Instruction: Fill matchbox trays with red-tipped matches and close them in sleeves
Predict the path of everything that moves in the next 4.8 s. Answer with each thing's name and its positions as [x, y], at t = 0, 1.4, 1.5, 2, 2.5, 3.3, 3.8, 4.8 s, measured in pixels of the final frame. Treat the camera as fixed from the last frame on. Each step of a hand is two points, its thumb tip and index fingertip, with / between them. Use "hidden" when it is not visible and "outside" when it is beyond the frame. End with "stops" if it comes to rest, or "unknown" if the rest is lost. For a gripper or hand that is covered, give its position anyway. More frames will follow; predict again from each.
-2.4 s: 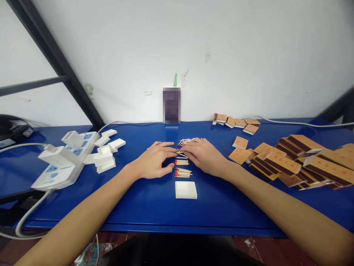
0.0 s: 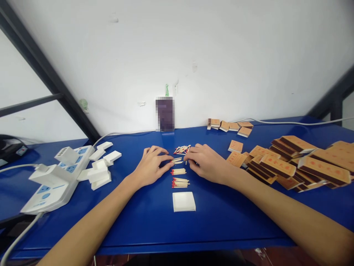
right hand: [189, 160]/[186, 163] [189, 162]/[185, 165] [187, 159]/[183, 162] [186, 154]/[180, 152] [181, 153]/[178, 155] [185, 154]/[178, 154] [186, 155]/[181, 155] [181, 155]/[181, 153]

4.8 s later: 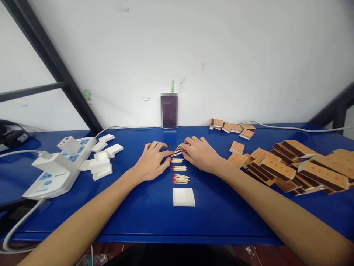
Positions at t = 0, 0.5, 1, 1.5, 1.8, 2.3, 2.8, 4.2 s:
left hand: [169, 158]/[174, 154] [165, 157]/[173, 154] [165, 157]/[174, 154] [165, 157]/[173, 154] [165, 157]/[173, 154] [164, 157]/[173, 152] [169, 159]/[174, 155] [176, 162]/[176, 162]
right hand: [183, 151]/[182, 150] [183, 149]/[184, 149] [182, 150]/[183, 151] [182, 151]/[182, 151] [181, 150]/[183, 151] [175, 151]/[176, 153] [190, 150]/[186, 149] [193, 150]/[191, 149]

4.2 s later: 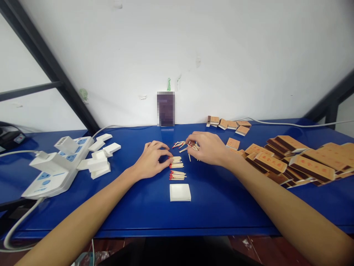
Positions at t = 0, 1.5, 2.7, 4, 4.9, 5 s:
small bunch of red-tipped matches: [176, 160] [178, 167] hidden hidden hidden hidden
left hand: [173, 160]/[173, 159] [174, 166]/[177, 166] [170, 158]/[174, 156] [168, 155]/[173, 152] [165, 153]/[169, 152] [166, 153]/[169, 152]
right hand: [189, 147]/[188, 146] [187, 154]/[190, 157] [185, 146]/[182, 145] [190, 145]/[189, 147] [180, 148]/[174, 151] [180, 149]/[173, 150]

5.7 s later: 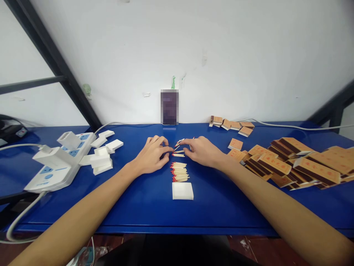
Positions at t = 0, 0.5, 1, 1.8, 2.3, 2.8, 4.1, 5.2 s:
white matchbox tray: [183, 191] [183, 191] [183, 191] [183, 191] [183, 191] [183, 195] [177, 177] [176, 174]
bunch of red-tipped matches: [180, 173] [180, 173] [180, 173] [179, 170] [179, 170] [182, 160] [180, 159] [179, 169]
left hand: [168, 154]/[174, 152] [169, 155]/[175, 151] [170, 155]/[176, 152] [171, 158]/[172, 160] [169, 155]/[168, 159] [185, 215]/[172, 190] [175, 188]/[171, 171] [177, 185]/[167, 170]
right hand: [184, 148]/[177, 145] [188, 147]/[179, 145] [182, 149]/[178, 150] [180, 180]/[175, 161] [180, 180]/[173, 166] [182, 166]/[176, 162] [180, 163]/[174, 159] [177, 174]/[173, 173]

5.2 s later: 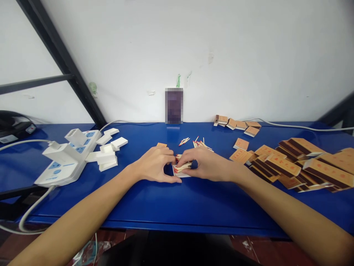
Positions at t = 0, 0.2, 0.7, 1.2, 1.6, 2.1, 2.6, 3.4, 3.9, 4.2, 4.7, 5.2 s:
white matchbox tray: [181, 172] [181, 173] [181, 173] [180, 173] [183, 173] [185, 173] [186, 174] [187, 177] [187, 177] [187, 177] [187, 175] [185, 175]
bunch of red-tipped matches: [183, 167] [182, 170] [182, 171] [182, 170] [183, 171] [186, 171] [186, 172] [187, 174] [187, 174] [188, 175] [188, 174] [185, 175]
small bundle of red-tipped matches: [179, 157] [179, 157] [179, 157] [179, 157] [179, 157] [179, 157] [179, 157] [179, 157] [179, 157] [179, 157] [187, 160] [184, 158]
left hand: [181, 183]/[171, 169] [182, 183]/[170, 169] [182, 184]/[172, 169] [169, 171]/[164, 172] [172, 172]/[168, 175] [180, 178]/[178, 167] [181, 178]/[179, 174] [182, 175]/[179, 174] [187, 178]/[183, 174] [187, 174]/[181, 174] [182, 173]/[180, 172] [178, 183]/[176, 176]
right hand: [182, 172]/[178, 172] [181, 175]/[177, 175] [185, 173]/[184, 176] [183, 173]/[180, 172] [193, 168]/[196, 170] [196, 167]/[198, 171] [192, 169]/[195, 171] [193, 174]/[193, 176] [191, 177]/[195, 178] [192, 174]/[195, 176] [194, 160]/[188, 158] [183, 160]/[179, 158]

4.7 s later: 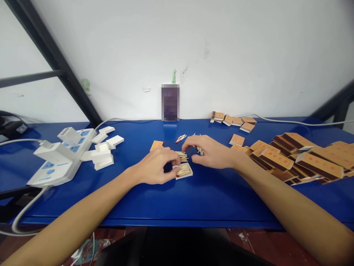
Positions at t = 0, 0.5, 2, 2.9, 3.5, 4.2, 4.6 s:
white matchbox tray: [183, 171] [181, 171] [178, 168] [181, 173] [178, 167] stops
bunch of red-tipped matches: [184, 171] [181, 171] [178, 167] [181, 173] [178, 166] stops
small bundle of red-tipped matches: [182, 157] [179, 154] [178, 163] hidden hidden hidden hidden
few red-tipped matches: hidden hidden [177, 151] [181, 154] [184, 156] [179, 165] [177, 165]
left hand: [178, 170]/[177, 169] [175, 179]/[172, 173] [172, 175]/[170, 164] [174, 181]/[178, 172] [170, 173]/[170, 163] [172, 173]/[171, 167] [170, 169]/[171, 166]
right hand: [190, 157]/[184, 155] [179, 157]/[175, 155] [179, 168]/[174, 167] [180, 154]/[176, 156] [184, 158]/[180, 158] [178, 170]/[176, 171] [183, 167]/[181, 169]

